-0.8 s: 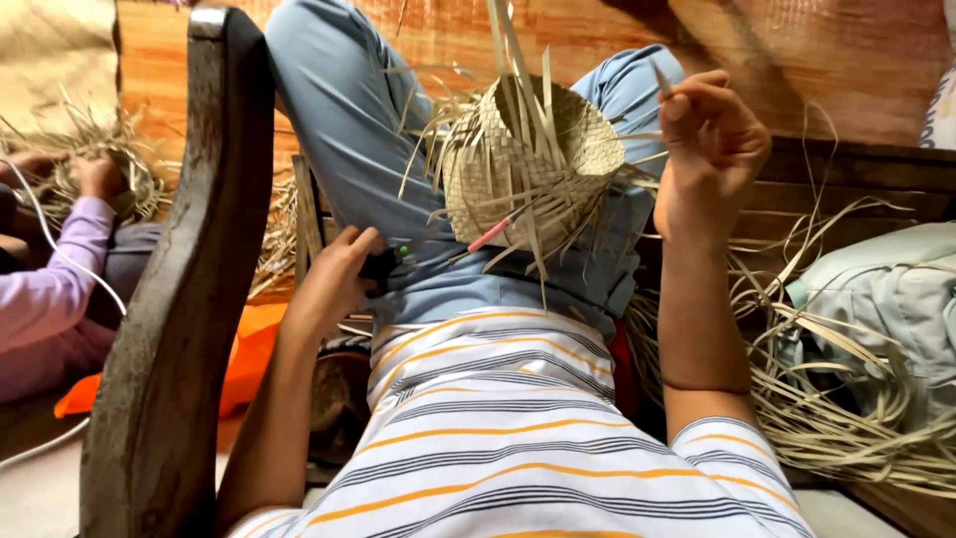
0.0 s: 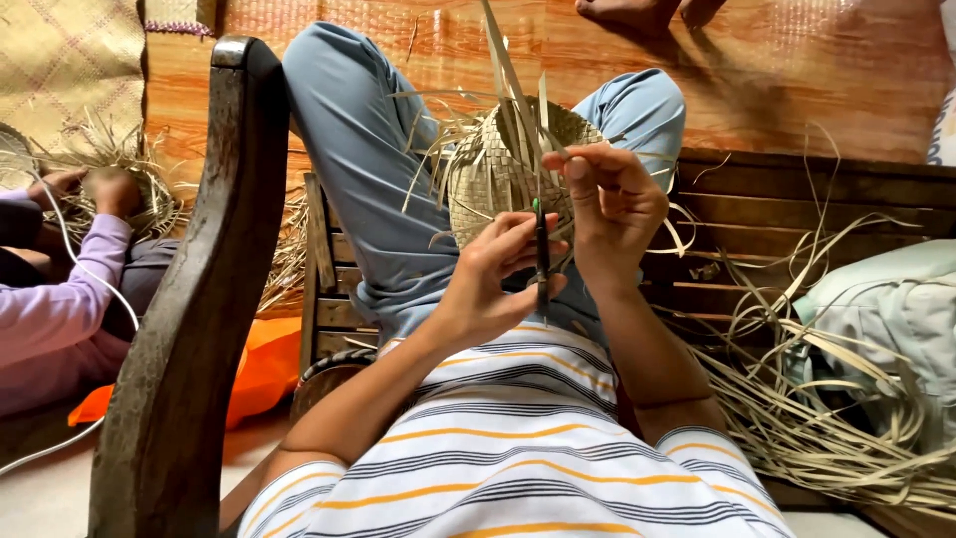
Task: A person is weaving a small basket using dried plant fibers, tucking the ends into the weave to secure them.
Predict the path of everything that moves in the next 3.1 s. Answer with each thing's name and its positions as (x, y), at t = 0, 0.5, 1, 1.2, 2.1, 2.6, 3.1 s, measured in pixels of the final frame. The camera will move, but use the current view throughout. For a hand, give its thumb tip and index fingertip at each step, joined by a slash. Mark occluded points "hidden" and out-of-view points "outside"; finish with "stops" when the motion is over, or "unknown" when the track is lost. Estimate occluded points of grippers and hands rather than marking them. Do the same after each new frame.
small black scissors with green tip: (541, 251) (532, 246) (415, 273) hidden hidden hidden hidden
dried fiber strip: (554, 145) (550, 154) (598, 190) (599, 197) (581, 203) (575, 206) (572, 209)
left hand: (563, 284)/(556, 219) (546, 264)/(548, 222) (385, 288)/(403, 283) (440, 273)/(436, 275) (480, 209)/(508, 192) (467, 197)/(503, 192) (475, 199)/(504, 194)
right hand: (566, 164)/(567, 159) (563, 164)/(560, 163) (590, 190)/(598, 192) (592, 202)/(597, 201) (584, 203)/(588, 206) (579, 210)/(584, 212) (577, 212)/(580, 214)

